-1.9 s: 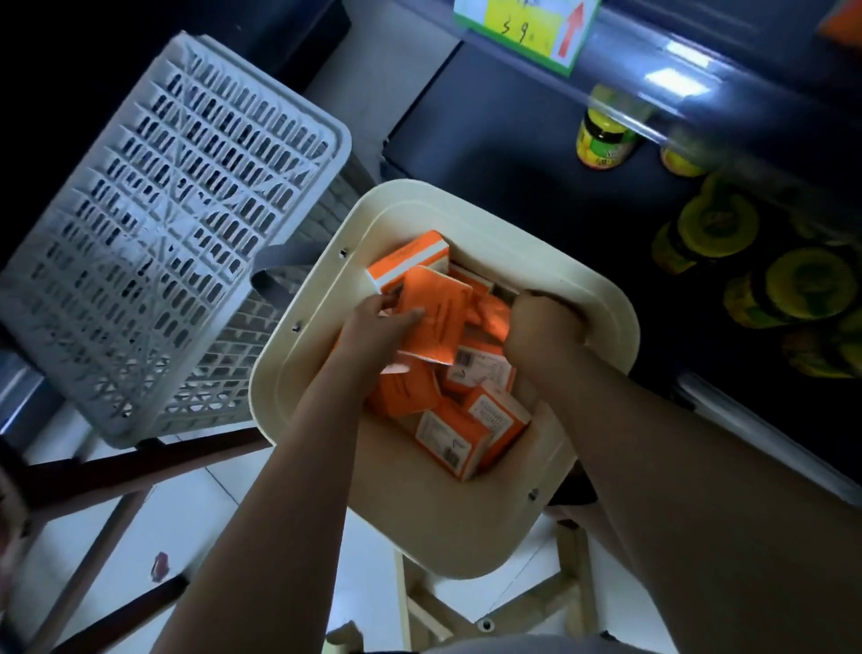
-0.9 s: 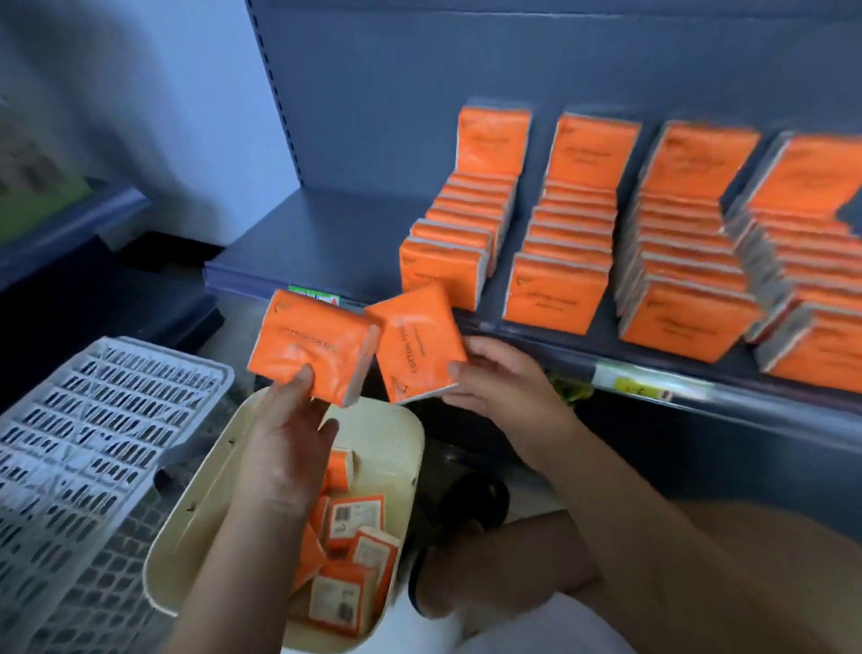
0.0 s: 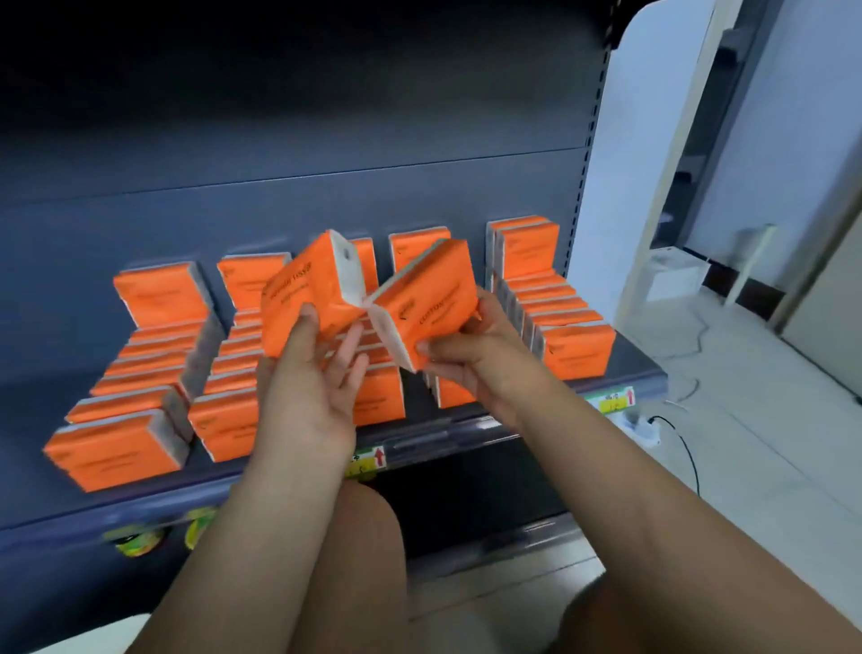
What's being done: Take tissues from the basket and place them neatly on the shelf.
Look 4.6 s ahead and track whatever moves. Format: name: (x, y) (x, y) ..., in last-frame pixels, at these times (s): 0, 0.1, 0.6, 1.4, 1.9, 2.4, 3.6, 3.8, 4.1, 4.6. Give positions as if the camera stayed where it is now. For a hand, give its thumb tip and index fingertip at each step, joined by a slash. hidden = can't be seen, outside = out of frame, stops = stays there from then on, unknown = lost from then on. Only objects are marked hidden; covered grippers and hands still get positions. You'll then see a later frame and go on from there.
orange tissue pack: (312, 289) (330, 269) (353, 238) (316, 252) (326, 252) (332, 251) (327, 249) (331, 262) (336, 270) (339, 275)
orange tissue pack: (424, 301) (432, 294) (436, 276) (429, 252) (425, 265) (423, 263) (427, 256) stops
left hand: (316, 308)/(316, 309) (331, 286)/(335, 289) (360, 246)/(347, 257) (320, 267)/(291, 271) (321, 271)/(312, 270) (324, 270)/(315, 270) (309, 270)/(299, 263) (307, 285)/(305, 267) (304, 284)/(310, 276) (307, 282)/(314, 276)
right hand: (417, 355)/(437, 296) (418, 332)/(430, 300) (430, 285)/(458, 253) (442, 257)/(440, 235) (442, 263)/(435, 234) (439, 260)/(434, 227) (371, 242)/(366, 255) (373, 251)/(367, 262) (369, 260)/(370, 271) (370, 271)/(371, 279)

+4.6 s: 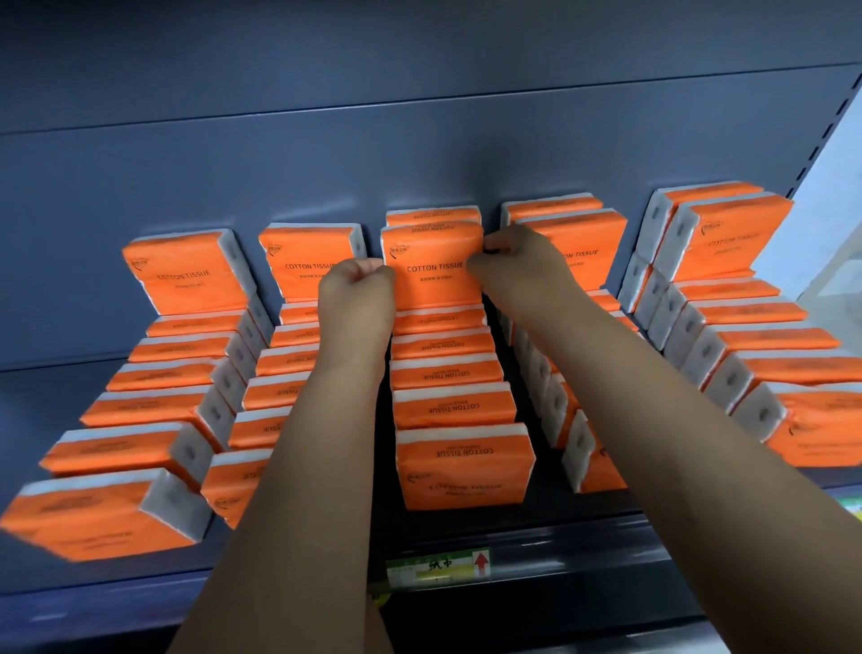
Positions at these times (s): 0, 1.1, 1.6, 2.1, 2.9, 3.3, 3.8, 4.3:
left hand: (384, 273)/(396, 265) (397, 272)/(398, 256) (379, 294)/(365, 275) outside outside outside outside outside
right hand: (481, 263)/(483, 275) (473, 281)/(473, 292) (437, 267)/(455, 295) outside outside outside outside outside

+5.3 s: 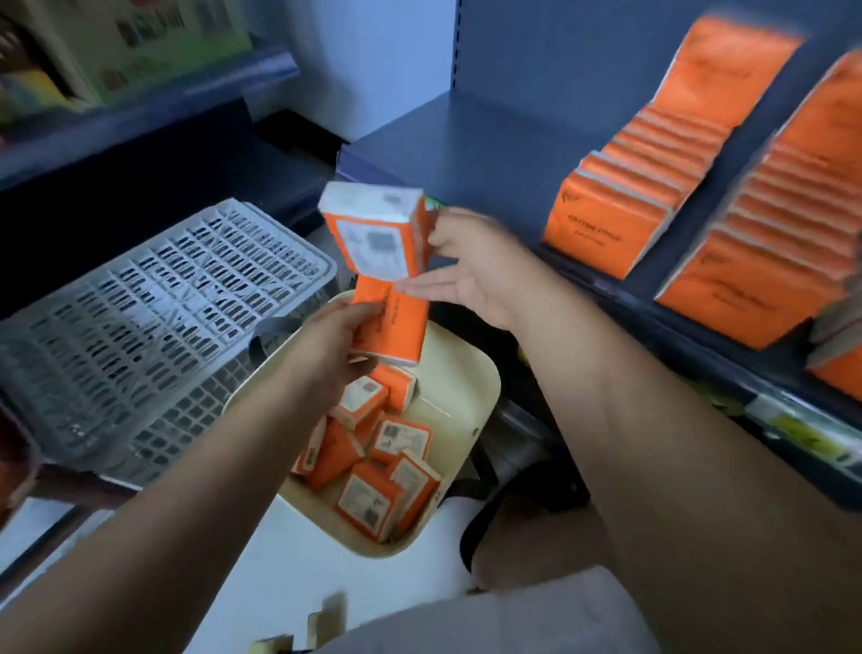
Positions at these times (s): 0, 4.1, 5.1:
orange tissue pack: (377, 232) outside outside
orange tissue pack: (391, 321) (730, 38) (708, 84)
left hand: (382, 304)/(376, 302) (735, 4)/outside (729, 51)/(698, 37)
right hand: (430, 243)/(408, 233) (818, 87)/(790, 36) (747, 118)/(777, 60)

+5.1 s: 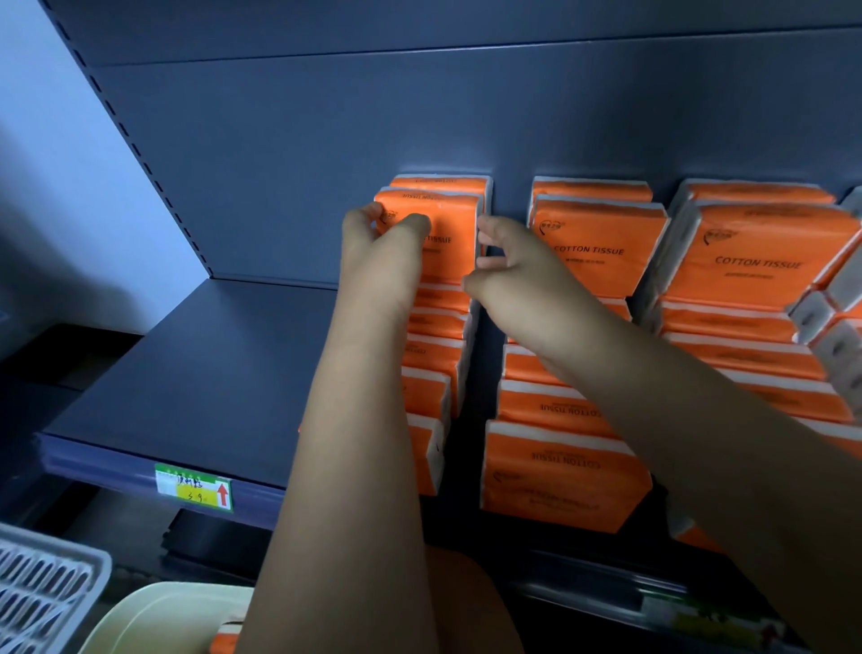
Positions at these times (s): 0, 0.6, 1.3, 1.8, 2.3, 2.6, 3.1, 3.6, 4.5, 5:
orange tissue pack: hidden hidden hidden outside outside outside outside outside outside (281, 603)
left hand: (421, 218)/(392, 204) (409, 226)/(385, 204) (348, 280)/(311, 264) outside outside outside outside outside outside outside
right hand: (474, 275)/(475, 208) (478, 254)/(486, 192) (382, 347)/(392, 270) outside outside outside outside outside (197, 646)/(228, 647) (314, 601)/(324, 550)

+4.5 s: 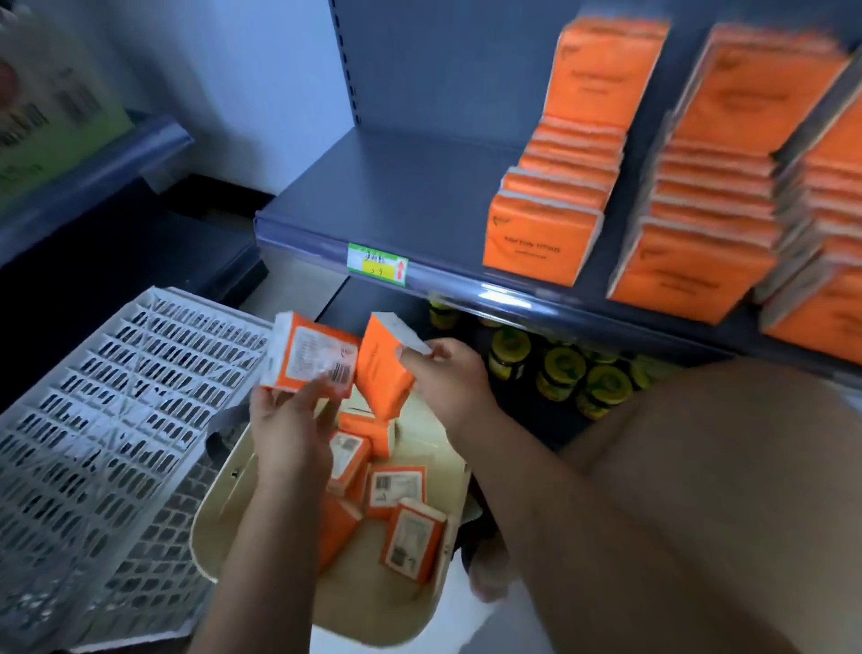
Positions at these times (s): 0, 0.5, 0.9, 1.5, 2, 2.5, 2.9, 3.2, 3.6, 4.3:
orange tissue pack: (311, 356) (450, 272) outside outside outside outside outside outside outside outside
orange tissue pack: (389, 361) (513, 272) outside outside outside outside outside outside outside outside
left hand: (333, 382)/(304, 365) (420, 288)/(438, 277) outside outside outside outside outside outside outside outside
right hand: (396, 348)/(411, 358) (536, 272)/(531, 259) outside outside outside outside outside outside outside outside

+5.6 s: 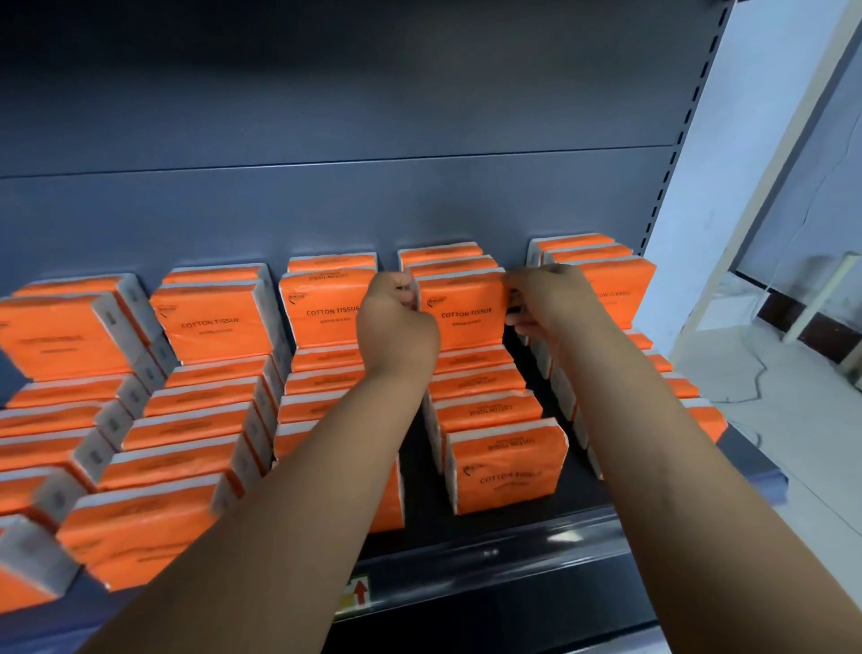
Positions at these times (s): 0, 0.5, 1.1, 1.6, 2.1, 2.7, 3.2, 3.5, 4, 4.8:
left hand: (413, 318)/(412, 280) (420, 315)/(424, 292) (414, 310)/(420, 303) (362, 346)/(336, 316) outside outside outside outside outside outside
right hand: (509, 277)/(506, 290) (513, 283)/(513, 306) (489, 263)/(486, 269) (397, 328)/(423, 283) outside outside outside outside outside outside

